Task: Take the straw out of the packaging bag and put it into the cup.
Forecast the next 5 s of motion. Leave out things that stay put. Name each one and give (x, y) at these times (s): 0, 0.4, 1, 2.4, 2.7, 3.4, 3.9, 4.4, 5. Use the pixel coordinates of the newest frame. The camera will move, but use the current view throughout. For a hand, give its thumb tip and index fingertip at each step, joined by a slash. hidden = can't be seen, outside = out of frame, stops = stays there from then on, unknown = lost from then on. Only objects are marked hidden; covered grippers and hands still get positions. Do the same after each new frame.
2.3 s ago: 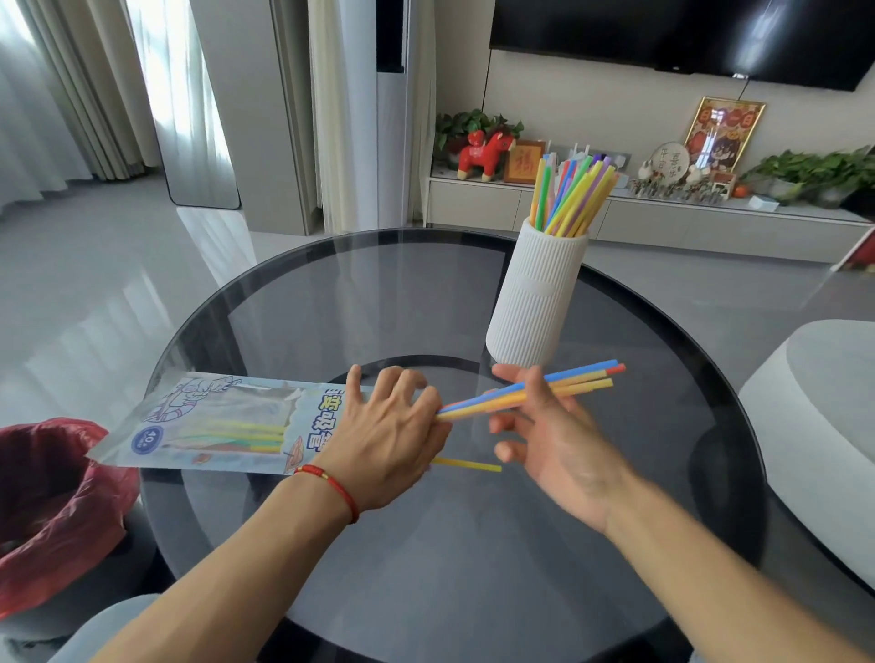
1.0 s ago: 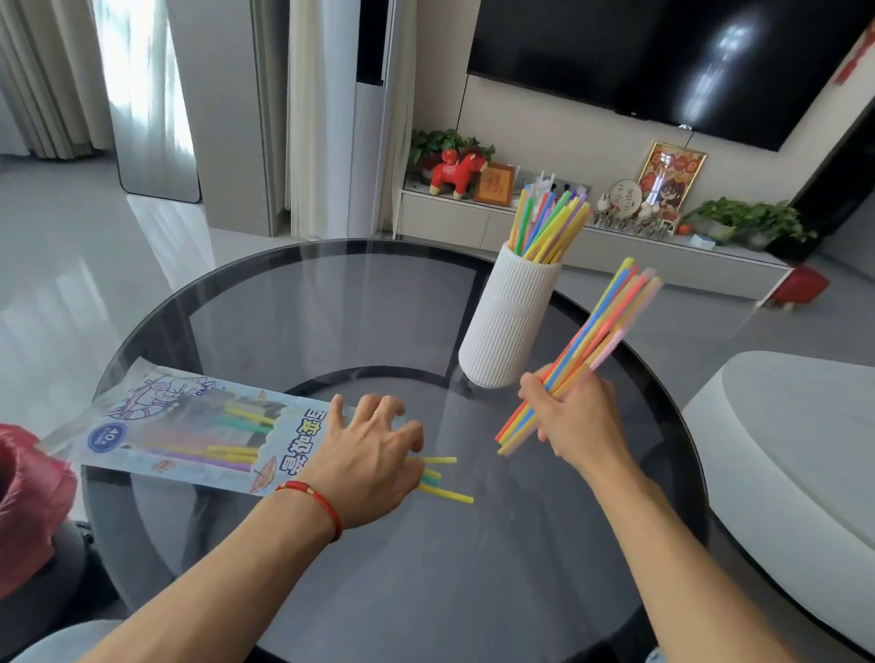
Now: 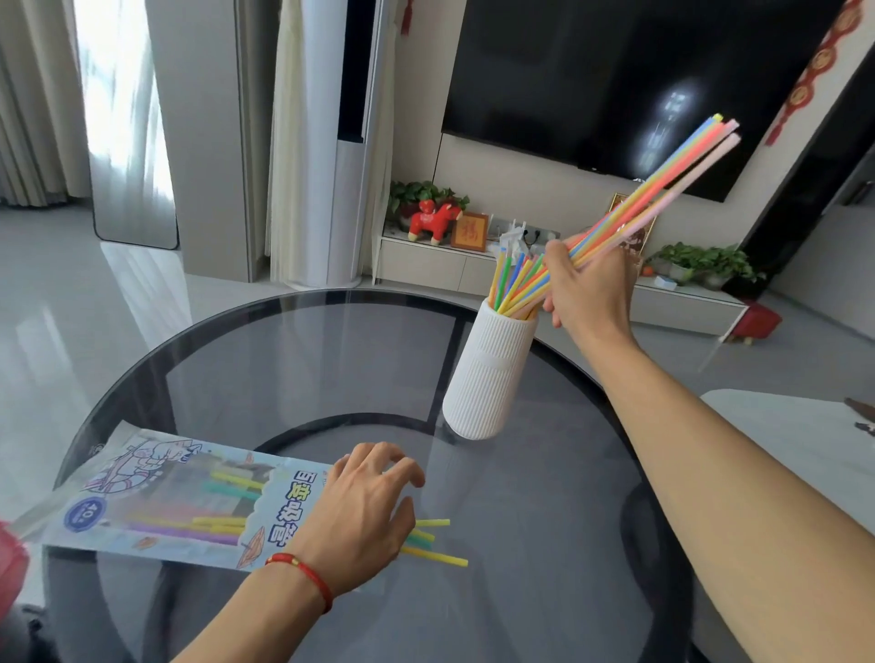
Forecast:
clear and blue plastic straw bag: (212, 506) (212, 506) (212, 506) (212, 506) (212, 506) (220, 508) (259, 451) (265, 479) (220, 531)
bunch of blue, red and yellow straws: (615, 223) (596, 222) (556, 260) (514, 291) (513, 300) hidden hidden hidden hidden
bunch of yellow, green and purple straws: (325, 522) (325, 522) (325, 522) (325, 522) (325, 522) (325, 522) (355, 475) (355, 495) (455, 483)
left hand: (413, 492)/(424, 479) (416, 494)/(424, 479) (416, 493)/(425, 479) (410, 512)/(408, 459) (413, 511)/(410, 459) (377, 599)/(394, 467) (392, 522)/(428, 442) (382, 557)/(422, 461) (413, 504)/(392, 488)
right hand: (557, 240)/(552, 272) (531, 244)/(538, 287) (555, 221)/(637, 155) (522, 228)/(530, 160) (511, 239)/(504, 237) (484, 404)/(480, 410) (453, 469)/(450, 515) (436, 495)/(432, 493) (528, 440)/(516, 438)

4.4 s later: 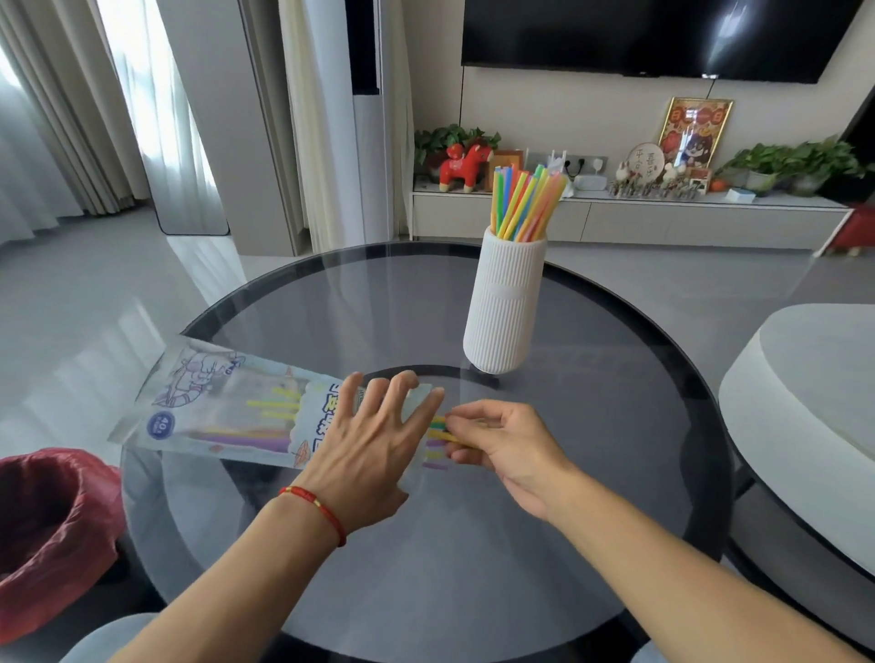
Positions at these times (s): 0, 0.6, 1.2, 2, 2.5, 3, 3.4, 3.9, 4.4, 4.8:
clear and blue plastic straw bag: (280, 413) (240, 455) (233, 461) (221, 451) stops
bunch of yellow, green and purple straws: (362, 424) (451, 405) (565, 358) (578, 304) (618, 107) (550, 125) (543, 162) (535, 182) (513, 215) hidden
bunch of purple, pink and yellow straws: hidden (261, 469) (294, 451) stops
left hand: (399, 481)/(430, 392) (420, 430)/(405, 419) (428, 446)/(415, 431) (428, 449)/(421, 426) (426, 443)/(423, 422) (427, 443)/(424, 419) (431, 438)/(426, 412) (433, 436)/(432, 407) (437, 433)/(434, 400) (406, 527)/(405, 397)
right hand: (447, 423)/(445, 423) (529, 362)/(521, 362) (531, 330)/(517, 373) (534, 310)/(531, 340) (572, 130)/(555, 170) (517, 142)/(539, 178) (526, 147)/(574, 119) (548, 119)/(602, 55) (519, 173)/(522, 135) (518, 304)/(502, 318)

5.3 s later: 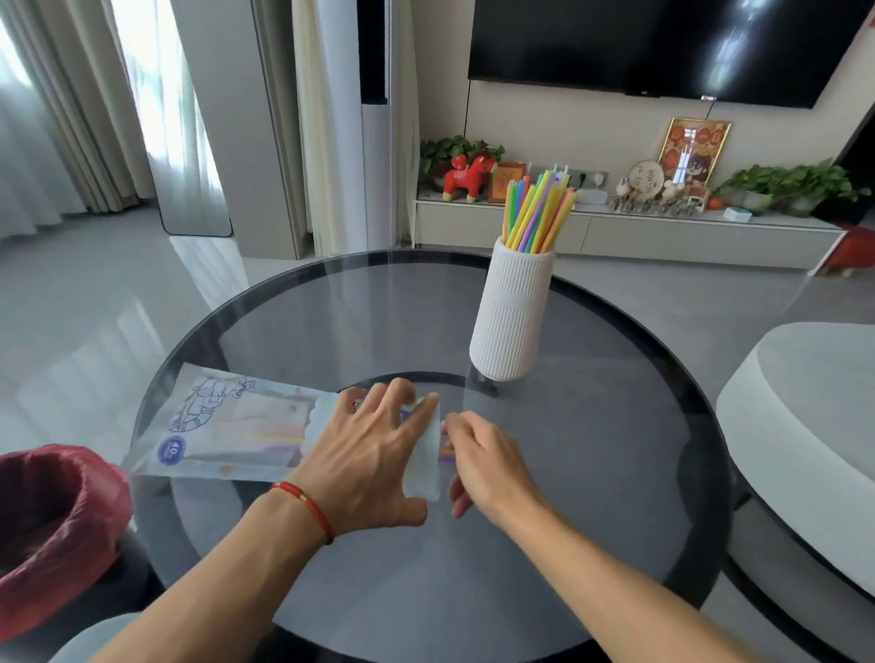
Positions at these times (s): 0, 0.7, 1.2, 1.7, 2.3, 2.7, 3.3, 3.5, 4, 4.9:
clear and blue plastic straw bag: (287, 435) (298, 282) (262, 331) (295, 445) (298, 456) stops
bunch of purple, pink and yellow straws: (349, 444) (365, 381) (467, 389) (561, 396) (611, 413) (605, 373) (676, 143) (607, 152) (567, 189) (543, 241)
left hand: (424, 509)/(432, 399) (387, 436)/(467, 353) (354, 442)/(424, 340) (431, 492)/(429, 383) (520, 419)/(499, 426) (470, 406)/(459, 354) (562, 261)/(528, 239) (564, 265)/(526, 245) (562, 270)/(524, 254) (563, 274)/(526, 248)
right hand: (455, 420)/(442, 449) (443, 408)/(428, 422) (520, 397)/(515, 392) (619, 417)/(612, 414) (575, 391)/(542, 396) (576, 367)/(578, 395) (623, 162)/(600, 185) (563, 181)/(566, 206) (571, 135)/(617, 28) (566, 173)/(559, 102)

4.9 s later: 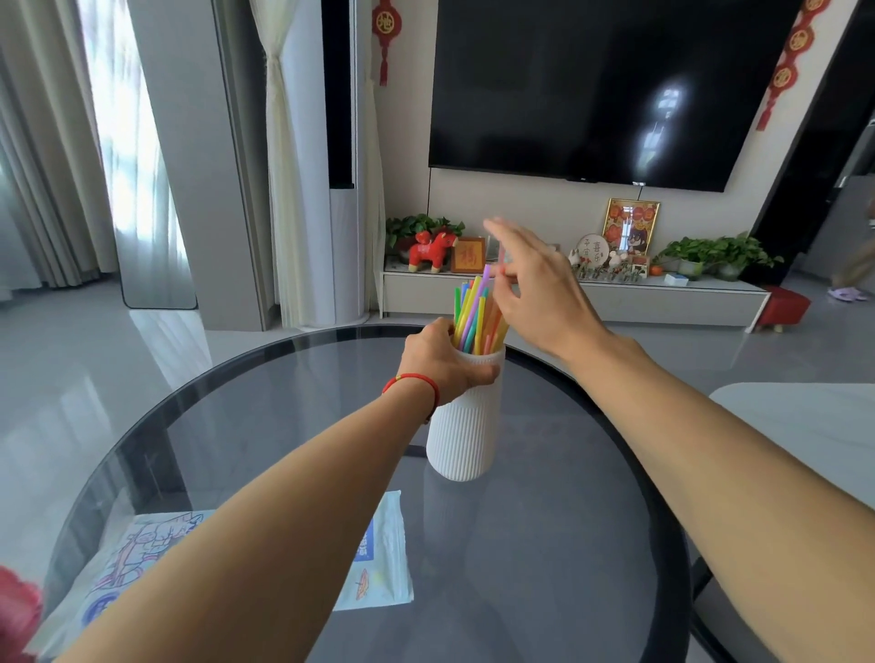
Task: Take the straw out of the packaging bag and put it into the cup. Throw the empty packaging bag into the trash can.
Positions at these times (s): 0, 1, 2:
clear and blue plastic straw bag: (230, 567) (230, 567) outside
left hand: (506, 359)/(472, 334) (283, 532)/(291, 493) outside
right hand: (500, 272)/(489, 214) (355, 522)/(358, 467) outside

